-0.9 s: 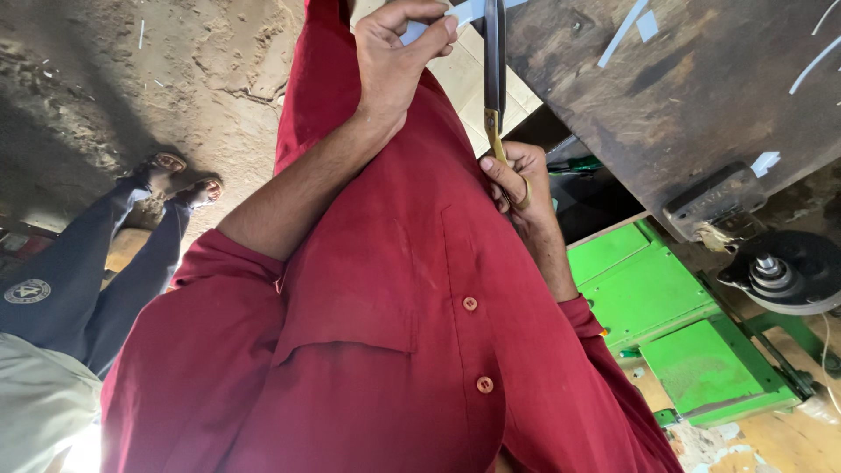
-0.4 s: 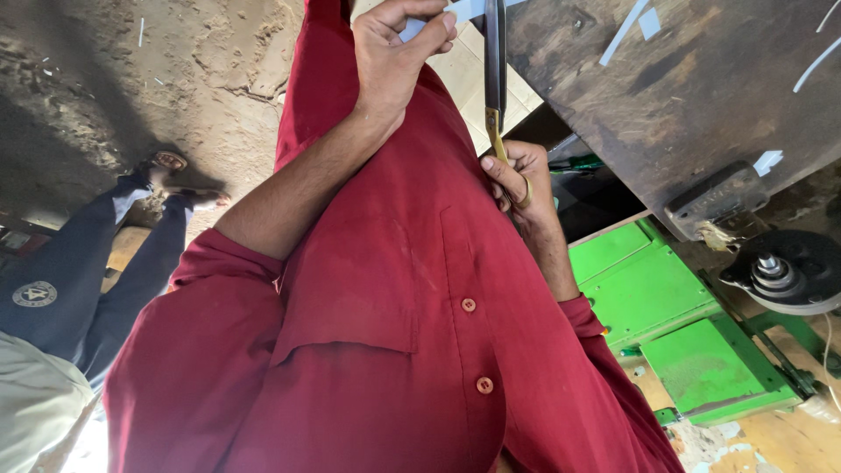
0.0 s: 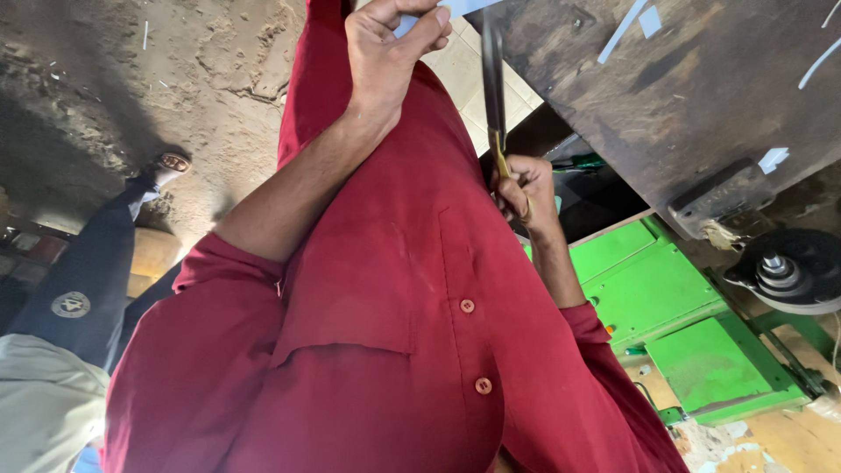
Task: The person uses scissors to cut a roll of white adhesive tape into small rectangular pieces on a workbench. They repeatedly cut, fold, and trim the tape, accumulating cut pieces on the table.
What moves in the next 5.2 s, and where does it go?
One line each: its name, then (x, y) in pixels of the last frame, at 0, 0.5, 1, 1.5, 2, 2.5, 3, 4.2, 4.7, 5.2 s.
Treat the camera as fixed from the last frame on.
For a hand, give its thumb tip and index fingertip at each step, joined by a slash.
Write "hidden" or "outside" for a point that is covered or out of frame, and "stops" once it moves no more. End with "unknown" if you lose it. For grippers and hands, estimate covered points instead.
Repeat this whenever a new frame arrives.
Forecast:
large brass-handled scissors: (497, 125) (481, 107) (483, 108) (509, 100) (498, 102) (495, 102) (495, 102) (486, 111) (484, 106) (607, 20)
bunch of small white tape pieces: (405, 25) (407, 19) (407, 21) (416, 16) (418, 60) (397, 22) (404, 26) stops
left hand: (440, 10)/(441, 7) (441, 7)/(443, 5) (441, 8)/(443, 7) (458, 13)/(453, 10) (419, 58)/(435, 11) (437, 7)/outside (444, 16)/(446, 5) (442, 8)/(445, 4) (447, 7)/(450, 4) (445, 14)/outside
right hand: (504, 178)/(497, 186) (483, 165)/(488, 174) (472, 164)/(488, 174) (495, 158)/(502, 172) (501, 157)/(505, 181) (491, 158)/(500, 176) (490, 157)/(494, 173) (491, 170)/(491, 176) (473, 166)/(488, 177) (561, 109)/(596, 91)

